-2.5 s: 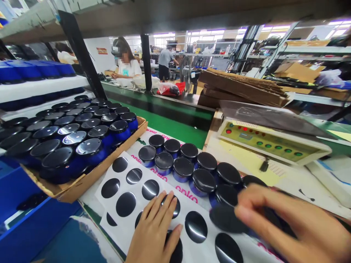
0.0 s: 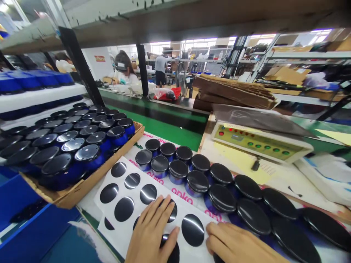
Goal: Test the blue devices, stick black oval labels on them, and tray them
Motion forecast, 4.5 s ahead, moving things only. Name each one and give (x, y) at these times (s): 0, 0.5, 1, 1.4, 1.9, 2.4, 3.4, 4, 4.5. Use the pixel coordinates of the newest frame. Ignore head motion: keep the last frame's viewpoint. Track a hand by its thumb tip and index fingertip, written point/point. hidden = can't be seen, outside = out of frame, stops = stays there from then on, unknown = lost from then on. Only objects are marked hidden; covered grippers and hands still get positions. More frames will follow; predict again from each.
left hand: (173, 224)/(175, 202) (179, 158)/(178, 155) (184, 142)/(181, 140) (189, 150)/(182, 146) (177, 139)/(179, 140) (182, 143)/(179, 148) (182, 142)/(181, 147) (188, 147)/(179, 147) (178, 140)/(176, 145)

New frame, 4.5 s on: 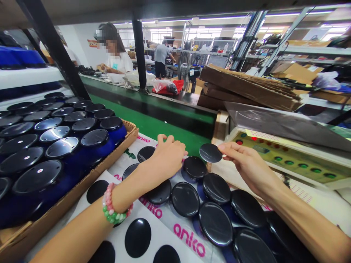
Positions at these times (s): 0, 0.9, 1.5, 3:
black oval label: (211, 153) (210, 154) (209, 155) (196, 166)
left hand: (183, 151)/(179, 157) (185, 154)/(178, 162) (188, 157)/(181, 163) (184, 162)/(181, 166)
right hand: (217, 146)/(218, 153) (216, 147)/(218, 153) (216, 148)/(216, 154) (200, 156)/(209, 167)

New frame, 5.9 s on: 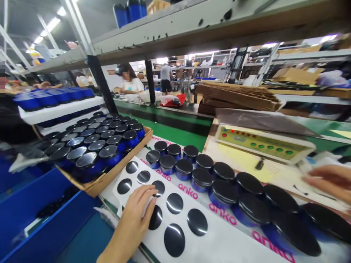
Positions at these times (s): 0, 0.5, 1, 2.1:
black oval label: (197, 221) (193, 220) hidden (167, 162)
left hand: (155, 200)/(160, 190) (170, 211)/(167, 187) (162, 189)/(162, 171) (170, 174)/(165, 155)

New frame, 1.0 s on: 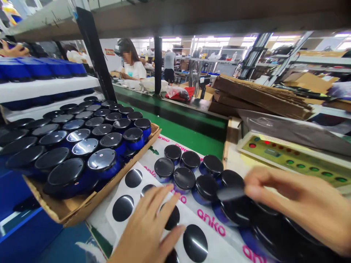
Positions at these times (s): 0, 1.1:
left hand: (180, 223)/(180, 195) (187, 195)/(179, 167)

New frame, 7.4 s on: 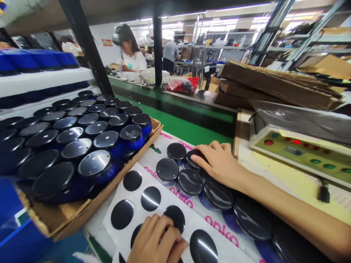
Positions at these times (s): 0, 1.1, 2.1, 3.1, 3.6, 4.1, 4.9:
black oval label: (204, 247) (203, 189) (168, 170) stops
black oval label: hidden (175, 260) (175, 260) (175, 260) outside (188, 217) (179, 150)
right hand: (195, 154)/(198, 148) (206, 183)/(219, 188) (172, 158)/(177, 166) (173, 158)/(176, 157) outside (191, 217)/(205, 227) (178, 138)/(185, 146)

